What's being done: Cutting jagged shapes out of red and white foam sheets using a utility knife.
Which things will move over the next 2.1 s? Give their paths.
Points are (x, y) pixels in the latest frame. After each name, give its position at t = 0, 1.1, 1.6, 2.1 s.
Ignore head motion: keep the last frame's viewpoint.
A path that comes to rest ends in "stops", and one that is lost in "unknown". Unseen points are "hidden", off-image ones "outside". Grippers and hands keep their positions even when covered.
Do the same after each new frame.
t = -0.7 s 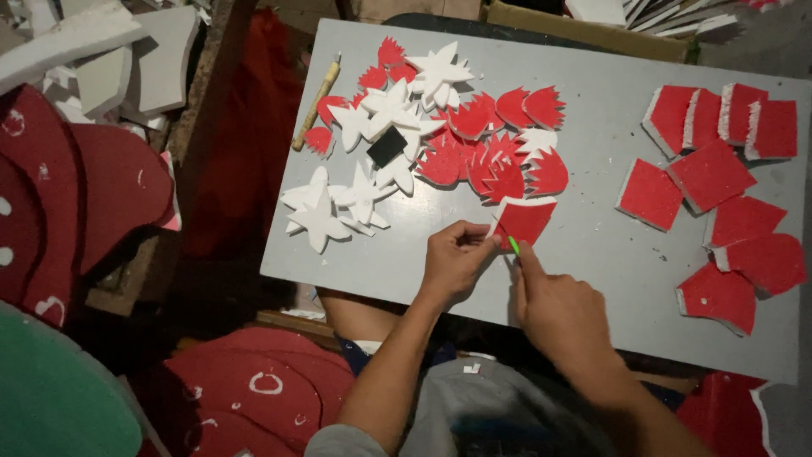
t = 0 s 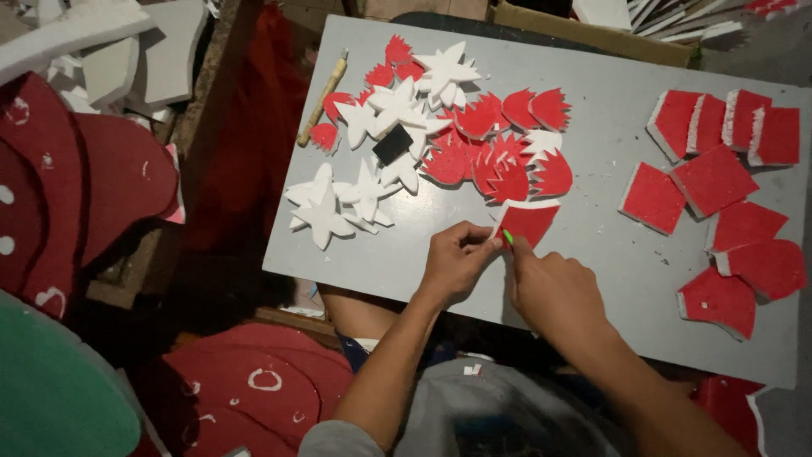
green utility knife: (509, 237) (509, 242) (514, 248) (521, 263)

